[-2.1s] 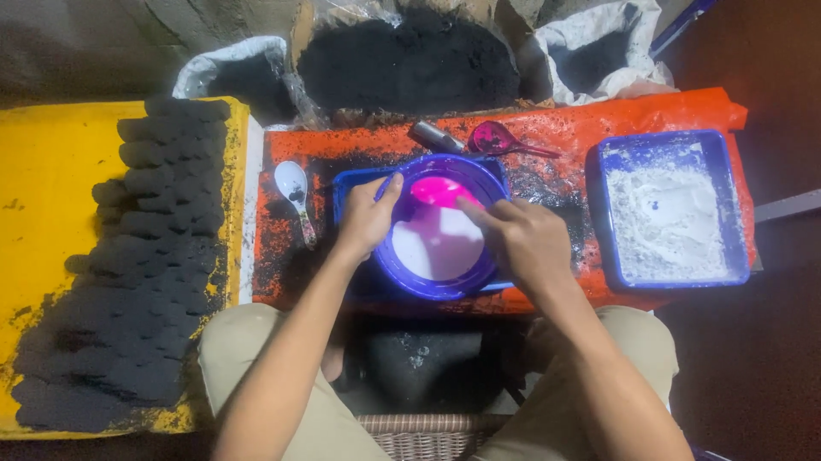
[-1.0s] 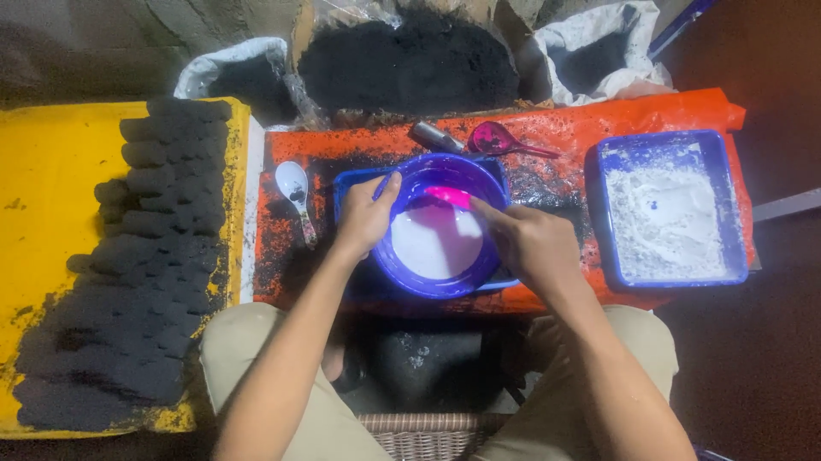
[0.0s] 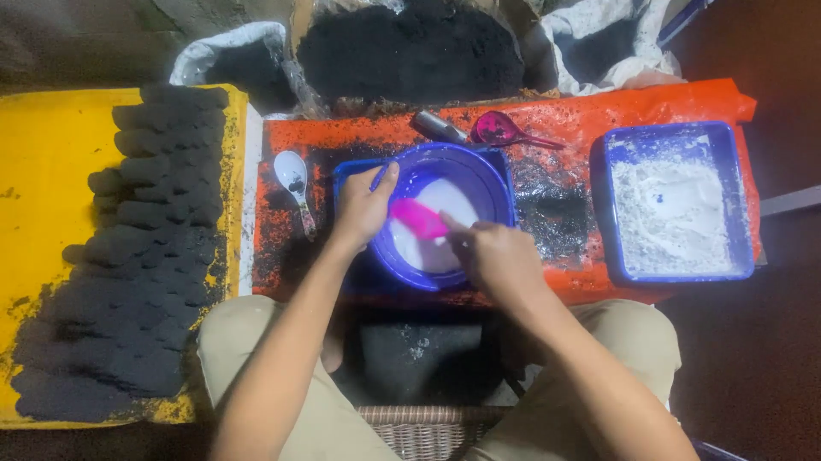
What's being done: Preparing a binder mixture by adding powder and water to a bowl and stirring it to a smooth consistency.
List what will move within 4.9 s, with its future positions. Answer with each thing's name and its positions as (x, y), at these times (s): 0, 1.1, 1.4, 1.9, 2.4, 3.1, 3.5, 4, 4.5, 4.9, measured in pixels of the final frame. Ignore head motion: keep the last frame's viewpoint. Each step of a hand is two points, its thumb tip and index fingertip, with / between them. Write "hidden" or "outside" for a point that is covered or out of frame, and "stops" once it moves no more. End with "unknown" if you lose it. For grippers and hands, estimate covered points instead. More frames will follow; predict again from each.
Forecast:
bright pink plastic scoop: (421, 219) (458, 202) (463, 208) (659, 181) (631, 239) (631, 217) (647, 207) (684, 233) (665, 236) (654, 210)
right hand: (457, 239)/(450, 240) (501, 233)/(488, 225) (504, 236)/(486, 217) (677, 215)/(686, 199) (642, 258)/(637, 283) (651, 227)/(647, 258) (660, 224)/(651, 243) (702, 252)/(699, 254) (680, 251)/(678, 257) (669, 224)/(666, 249)

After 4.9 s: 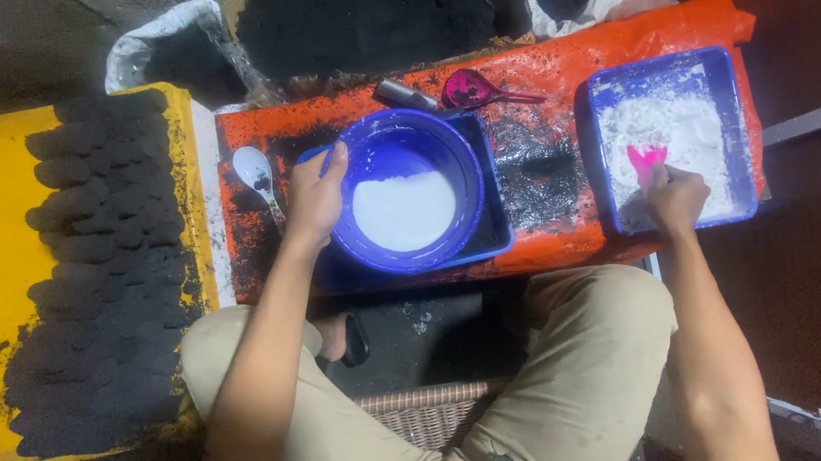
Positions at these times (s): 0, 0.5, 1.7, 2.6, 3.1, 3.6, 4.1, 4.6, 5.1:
bright pink plastic scoop: (647, 158) (682, 143) (455, 197) (457, 201) (457, 206) (446, 207) (439, 175) (413, 205) (402, 212)
left hand: (342, 142)/(362, 149) (344, 143)/(366, 151) (354, 151)/(375, 161) (359, 151)/(373, 157) (359, 153)/(373, 158) (355, 152)/(374, 158) (345, 146)/(361, 152) (353, 143)/(367, 147) (348, 143)/(370, 152)
right hand: (663, 171)/(661, 199) (694, 166)/(691, 197) (488, 221)/(482, 203) (491, 223)/(480, 209) (495, 227)/(480, 208) (499, 238)/(475, 219) (487, 198)/(470, 169) (457, 229)/(425, 201) (448, 235)/(416, 209)

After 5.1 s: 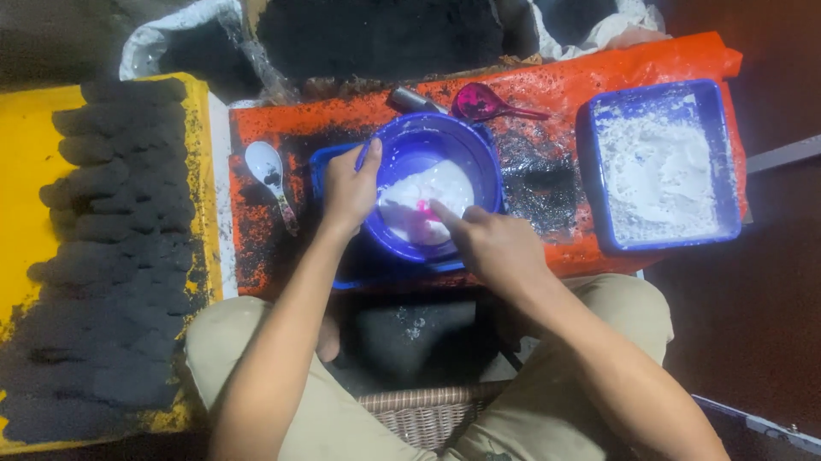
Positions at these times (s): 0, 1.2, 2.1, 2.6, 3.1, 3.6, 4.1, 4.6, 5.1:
round purple-blue mixing bowl: (428, 186) (427, 190) (422, 191) (428, 196) stops
bright pink plastic scoop: (422, 209) (458, 180) (438, 186) (453, 203) (414, 209) (457, 182) (423, 194) (408, 236) (452, 207)
left hand: (376, 140)/(394, 151) (376, 143)/(388, 151) (371, 143)/(384, 153) (375, 147)/(389, 158) (380, 153)/(392, 159) (377, 153)/(391, 167) (379, 156)/(394, 168) (372, 158)/(383, 166) (375, 157)/(391, 172)
right hand: (464, 233)/(435, 207) (495, 206)/(473, 181) (470, 214)/(453, 184) (485, 223)/(469, 208) (458, 235)/(430, 206) (495, 209)/(475, 183) (461, 215)/(439, 192) (455, 246)/(426, 227) (488, 229)/(471, 206)

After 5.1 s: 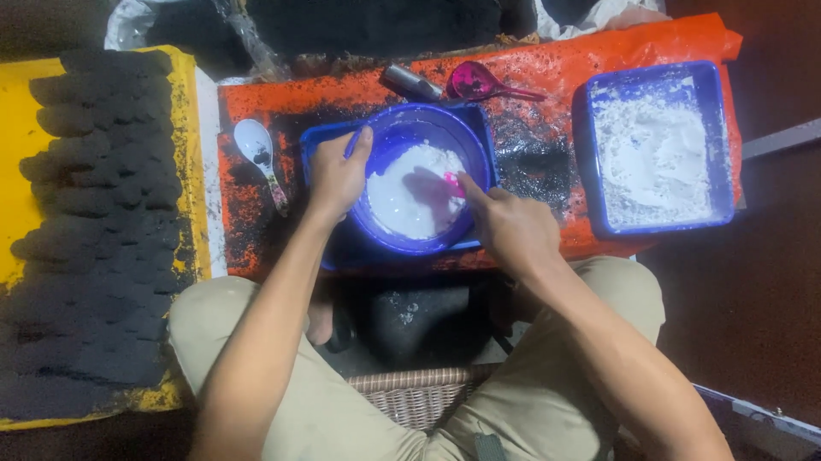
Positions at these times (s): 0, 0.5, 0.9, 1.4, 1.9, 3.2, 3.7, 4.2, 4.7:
bright pink plastic scoop: (444, 183) (427, 196) (451, 164) (429, 207) (413, 185) (444, 180) (407, 216) (454, 173) (437, 179)
left hand: (365, 130)/(382, 147) (382, 138)/(390, 143) (373, 136)/(385, 143) (366, 135)/(381, 143) (372, 133)/(383, 136) (368, 130)/(383, 140) stops
right hand: (480, 206)/(462, 183) (468, 216)/(448, 194) (495, 202)/(470, 165) (454, 231)/(443, 222) (454, 208)/(434, 181) (481, 205)/(464, 183) (449, 234)/(427, 209) (490, 201)/(478, 178) (466, 208)/(455, 180)

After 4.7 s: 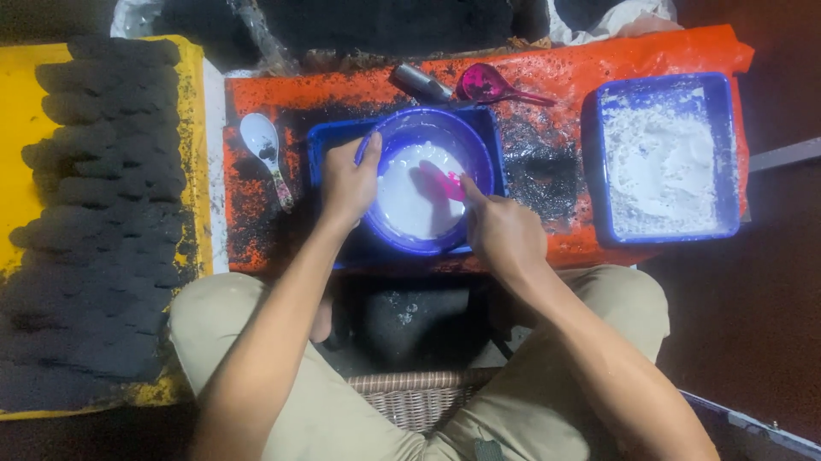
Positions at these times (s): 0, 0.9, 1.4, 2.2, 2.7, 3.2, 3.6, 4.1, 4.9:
round purple-blue mixing bowl: (425, 181) (424, 174) (426, 182) (425, 178) (422, 182) (435, 186) (432, 186) (430, 191) (423, 207)
bright pink plastic scoop: (446, 182) (458, 181) (416, 176) (444, 161) (402, 211) (457, 176) (411, 226) (449, 180) (431, 206)
left hand: (375, 133)/(390, 143) (373, 129)/(388, 144) (379, 137)/(395, 151) (376, 135)/(390, 142) (371, 137)/(384, 147) (392, 139)/(403, 155) (391, 139)/(398, 154) (392, 143)/(400, 150) (392, 158)/(400, 165)
right hand: (475, 213)/(464, 184) (487, 208)/(475, 180) (445, 210)/(440, 193) (467, 200)/(461, 164) (446, 233)/(424, 206) (490, 205)/(476, 177) (450, 255)/(429, 218) (481, 212)/(461, 177) (474, 232)/(440, 212)

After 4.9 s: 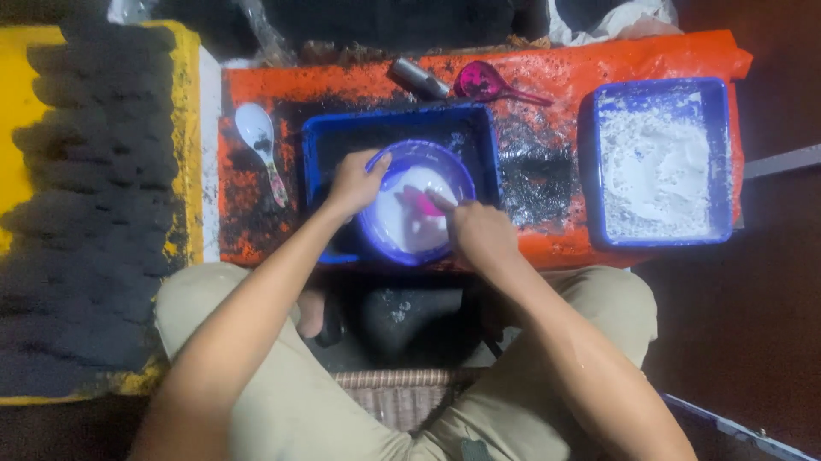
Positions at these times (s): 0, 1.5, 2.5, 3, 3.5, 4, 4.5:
round purple-blue mixing bowl: (416, 202) (422, 159) (426, 157) (426, 158) (421, 148) (429, 155) (424, 147)
bright pink plastic scoop: (423, 201) (450, 172) (453, 127) (453, 134) (421, 187) (407, 139) (460, 150)
left hand: (386, 152)/(394, 160) (382, 107)/(394, 112) (379, 120)/(395, 76) (381, 119)/(398, 85) (369, 112)/(383, 79) (378, 119)/(392, 86) (373, 114)/(385, 79)
right hand: (465, 228)/(432, 207) (484, 199)/(459, 165) (481, 161)/(470, 126) (491, 167)/(475, 135) (459, 211)/(436, 188) (446, 177)/(427, 145) (493, 180)/(478, 147)

